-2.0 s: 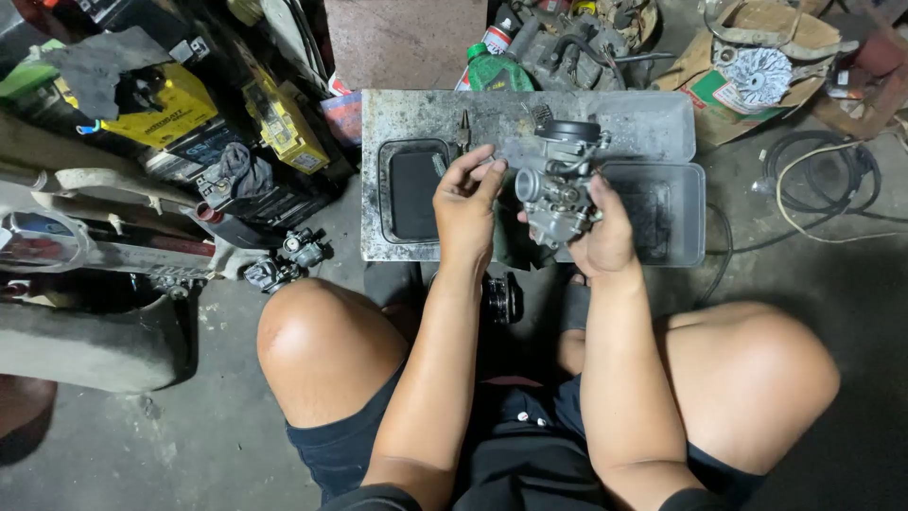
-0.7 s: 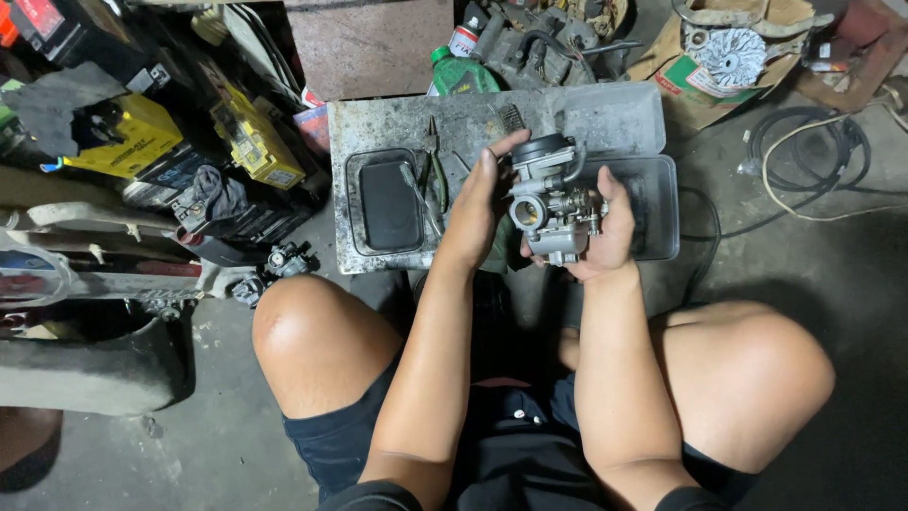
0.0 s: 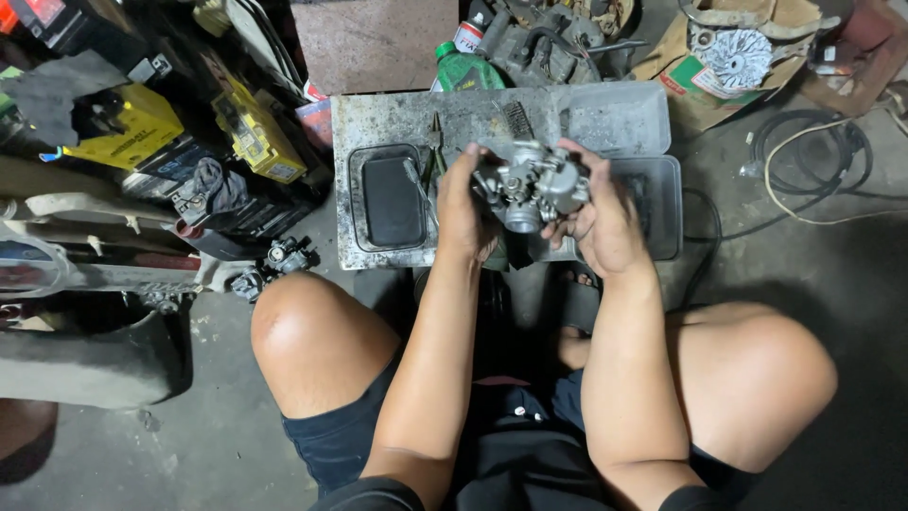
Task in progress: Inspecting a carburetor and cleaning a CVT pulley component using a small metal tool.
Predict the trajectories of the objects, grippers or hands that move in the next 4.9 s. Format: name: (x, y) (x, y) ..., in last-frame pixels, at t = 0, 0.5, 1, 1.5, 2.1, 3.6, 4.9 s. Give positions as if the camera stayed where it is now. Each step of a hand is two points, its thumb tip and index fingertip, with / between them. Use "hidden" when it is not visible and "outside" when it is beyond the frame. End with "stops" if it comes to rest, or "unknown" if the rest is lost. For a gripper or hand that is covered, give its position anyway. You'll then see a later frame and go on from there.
silver carburetor: (532, 187) (484, 169) (478, 171) (457, 170) (438, 173) (440, 169) (475, 164)
left hand: (476, 146)/(495, 156) (420, 166)/(438, 168) (417, 172)/(434, 172) (393, 175)/(417, 175) (377, 179)/(406, 179) (376, 178)/(414, 163) (418, 151)/(449, 163)
right hand: (604, 161)/(562, 146) (498, 213)/(502, 233) (499, 209)/(495, 235) (472, 211)/(473, 226) (466, 192)/(458, 230) (487, 176)/(493, 177) (552, 160)/(545, 131)

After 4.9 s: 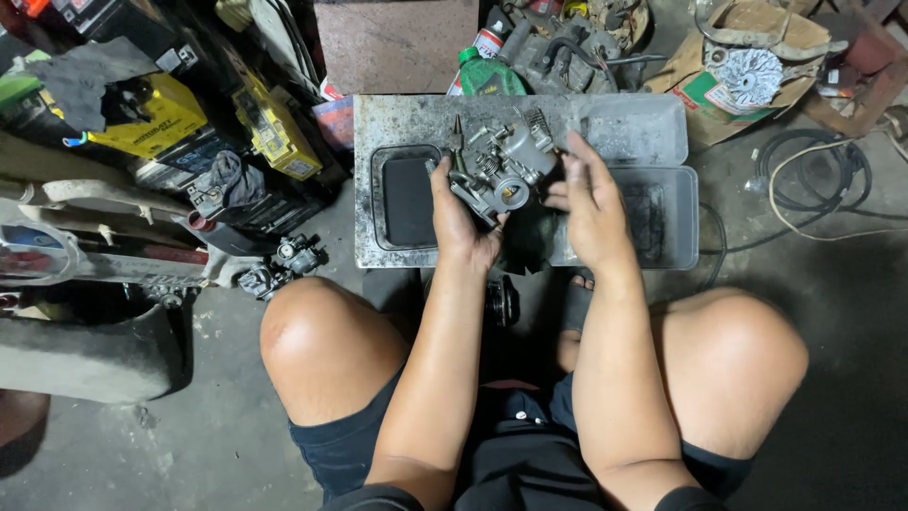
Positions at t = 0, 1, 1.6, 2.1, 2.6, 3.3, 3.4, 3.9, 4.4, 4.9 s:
silver carburetor: (502, 168) (527, 185) (546, 183) (565, 156) (671, 116) (633, 120) (632, 120) (630, 128) stops
left hand: (448, 153)/(476, 166) (464, 151)/(500, 163) (520, 206)/(520, 155) (492, 160)/(498, 140) (491, 164)/(494, 152) (497, 164)/(500, 163) (497, 166)/(500, 164) (501, 170)/(505, 169) (496, 177)/(502, 183) (490, 200)/(496, 215)
right hand: (580, 166)/(572, 139) (567, 148)/(561, 165) (595, 146)/(580, 180) (611, 135)/(610, 144) (684, 109)/(708, 97) (655, 118)/(663, 88) (654, 127)/(659, 91) (665, 140)/(663, 103) (633, 120)/(641, 96) (512, 217)/(503, 221)

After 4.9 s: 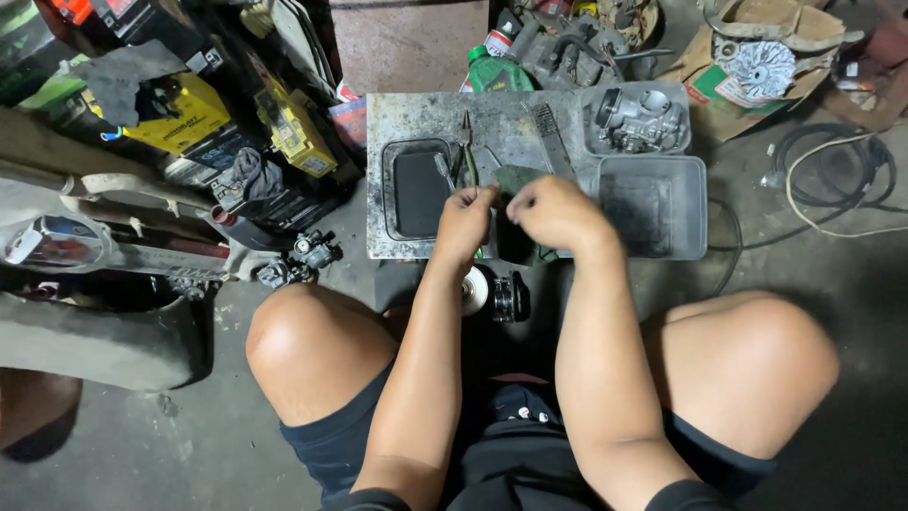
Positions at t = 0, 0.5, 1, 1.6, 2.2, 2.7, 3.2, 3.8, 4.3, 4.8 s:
round metal CVT pulley: (472, 290) (472, 290) (472, 290) (472, 290) (453, 282) (459, 281) (458, 280) (459, 294) (464, 332) (470, 341)
left hand: (497, 191)/(503, 206) (472, 180)/(481, 183) (500, 263)/(488, 271) (508, 277)/(497, 277) (469, 309)/(464, 262) (471, 306)/(471, 268) (472, 308)/(466, 267) (477, 317)/(460, 275) (489, 348)/(461, 297) (497, 353)/(461, 286)
right hand: (517, 206)/(509, 211) (498, 252)/(506, 250) (472, 303)/(476, 287) (489, 294)/(498, 278) (506, 266)/(509, 272) (499, 266)/(512, 280) (499, 268)/(509, 278) (492, 277)/(494, 277) (481, 307)/(492, 299) (481, 324)/(493, 315)

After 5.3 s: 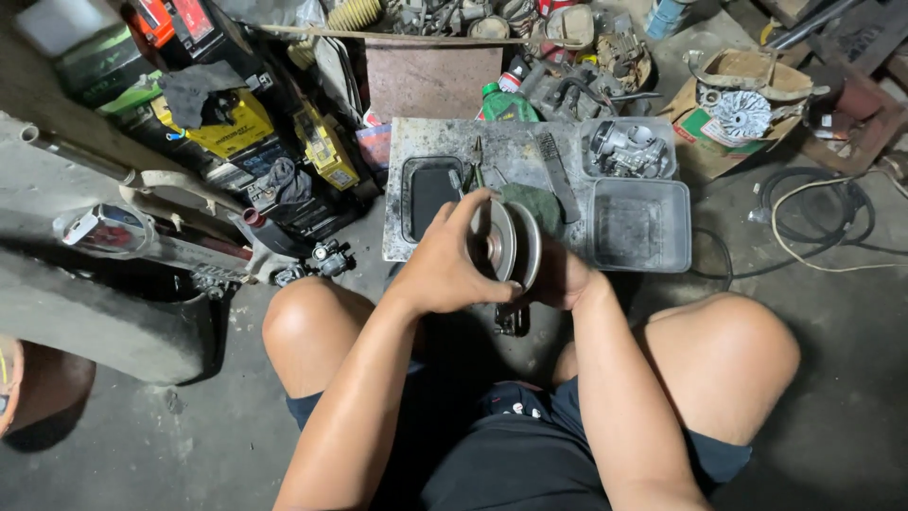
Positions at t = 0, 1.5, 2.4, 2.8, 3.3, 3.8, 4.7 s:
round metal CVT pulley: (504, 247) (521, 175) (464, 202) (443, 199) (449, 201) (452, 205) (467, 203)
dark green rag: (536, 206) (536, 206) (536, 206) (536, 206) (536, 206) (546, 187) (496, 219)
left hand: (520, 290)/(496, 196) (517, 222)/(468, 172) (387, 181)/(442, 157) (382, 181)/(432, 161) (392, 189)/(434, 172) (403, 195)/(437, 181) (418, 182)/(442, 165)
right hand: (533, 220)/(480, 235) (524, 211)/(541, 150) (465, 257)/(510, 148) (536, 215)/(552, 214) (542, 212)/(556, 206) (568, 172)/(570, 162) (499, 228)/(489, 210)

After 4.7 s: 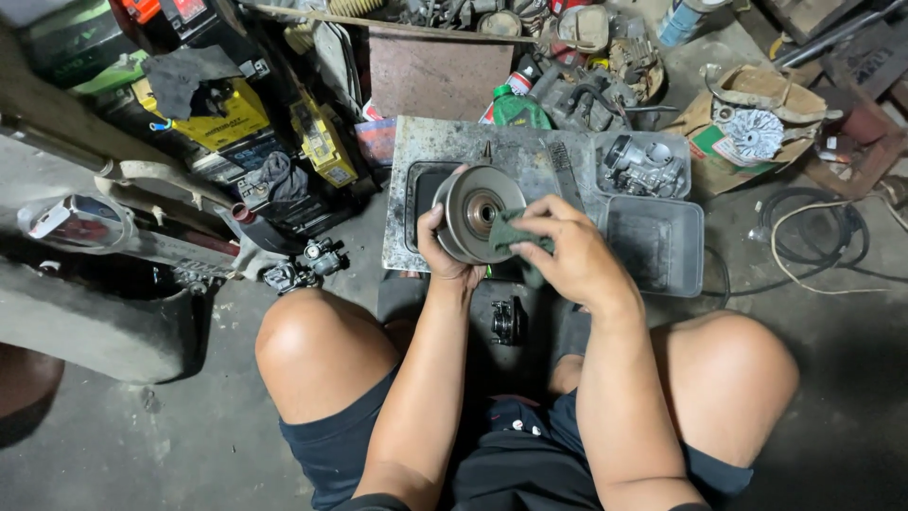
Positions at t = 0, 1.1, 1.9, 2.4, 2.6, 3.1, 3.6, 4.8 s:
round metal CVT pulley: (481, 214) (493, 235) (482, 219) (481, 214) (483, 223) (492, 233) (485, 224) (496, 226)
dark green rag: (516, 238) (502, 210) (485, 246) (498, 250) (525, 218) (517, 201) (527, 241) (544, 213)
left hand: (433, 192)/(458, 174) (463, 200)/(504, 184) (441, 214)/(464, 164) (437, 218)/(456, 161) (440, 211)/(472, 163) (450, 213)/(493, 172) (432, 206)/(469, 169) (446, 210)/(487, 168)
right hand: (517, 247)/(508, 228) (508, 226)/(493, 206) (484, 251)/(476, 229) (497, 261)/(488, 237) (529, 229)/(529, 205) (522, 222)/(516, 197) (525, 245)/(523, 227) (542, 225)/(540, 200)

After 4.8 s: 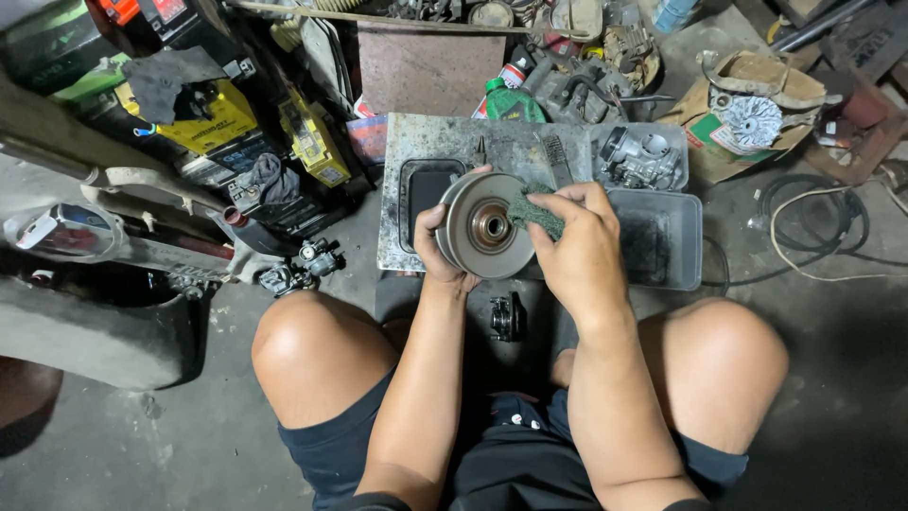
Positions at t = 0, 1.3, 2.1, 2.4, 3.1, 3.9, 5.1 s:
dark green rag: (536, 212) (526, 210) (531, 227) (496, 264) (529, 248) (538, 231) (566, 232)
left hand: (438, 209)/(479, 165) (470, 193)/(513, 190) (437, 207)/(473, 167) (438, 213)/(464, 167) (433, 220)/(467, 167) (470, 237)/(505, 171) (447, 227)/(481, 164)
right hand: (536, 223)/(533, 197) (518, 226)/(506, 203) (533, 237)/(526, 212) (497, 274)/(480, 253) (525, 254)/(522, 232) (536, 213)/(552, 195) (580, 213)/(583, 197)

